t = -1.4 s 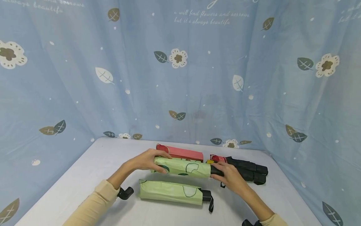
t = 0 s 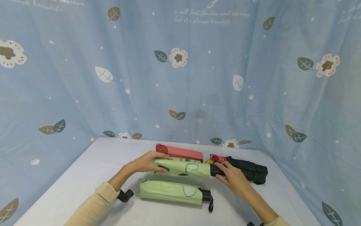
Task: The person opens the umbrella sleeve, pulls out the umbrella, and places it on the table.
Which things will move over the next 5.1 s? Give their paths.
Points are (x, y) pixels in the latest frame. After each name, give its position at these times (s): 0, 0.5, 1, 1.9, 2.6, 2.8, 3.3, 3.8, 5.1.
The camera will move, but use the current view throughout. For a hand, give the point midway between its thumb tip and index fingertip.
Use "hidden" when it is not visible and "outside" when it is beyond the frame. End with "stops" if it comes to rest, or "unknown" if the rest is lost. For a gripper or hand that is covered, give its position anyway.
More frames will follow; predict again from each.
light green umbrella sleeve: (182, 168) (184, 170) (179, 169) (175, 169) (174, 167) (172, 169) (173, 171) (174, 172) (176, 173)
black umbrella with yellow tip: (217, 171) (220, 171) (220, 172) (222, 173) (228, 173) (229, 175) (234, 178) stops
left hand: (168, 168) (166, 169) (161, 169) (158, 167) (156, 165) (154, 166) (154, 168) (157, 169) (157, 169)
right hand: (215, 172) (219, 172) (225, 174) (238, 176) (248, 178) (251, 180) (255, 182) (257, 188) (244, 182)

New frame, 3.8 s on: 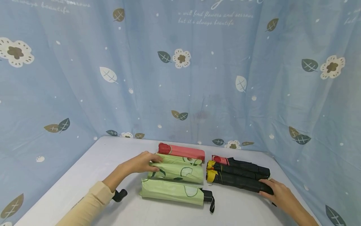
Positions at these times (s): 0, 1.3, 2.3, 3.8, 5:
light green umbrella sleeve: (173, 192) (173, 192) (173, 192) (173, 192) (183, 185)
black umbrella with pink tip: (208, 196) (208, 196) (208, 196) (208, 196) (217, 187)
left hand: (159, 168) (159, 169) (157, 190) (156, 193) (163, 183)
right hand: (260, 190) (246, 183) (217, 186) (205, 199) (211, 194)

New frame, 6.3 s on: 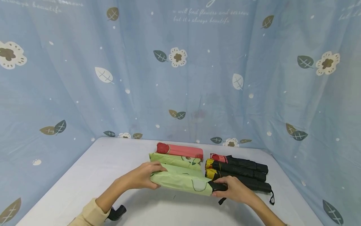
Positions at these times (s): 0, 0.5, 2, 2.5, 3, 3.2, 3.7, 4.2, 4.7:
light green umbrella sleeve: (182, 183) (181, 182) (177, 182) (175, 180) (173, 180) (173, 182) (174, 185) stops
black umbrella with pink tip: (218, 186) (218, 185) (230, 190) (234, 189) (237, 189) (240, 189) stops
left hand: (162, 182) (161, 181) (156, 181) (154, 180) (152, 180) (152, 180) stops
right hand: (212, 191) (211, 188) (241, 193) (250, 193) (257, 194) (260, 195) (262, 198) (266, 200) (271, 195)

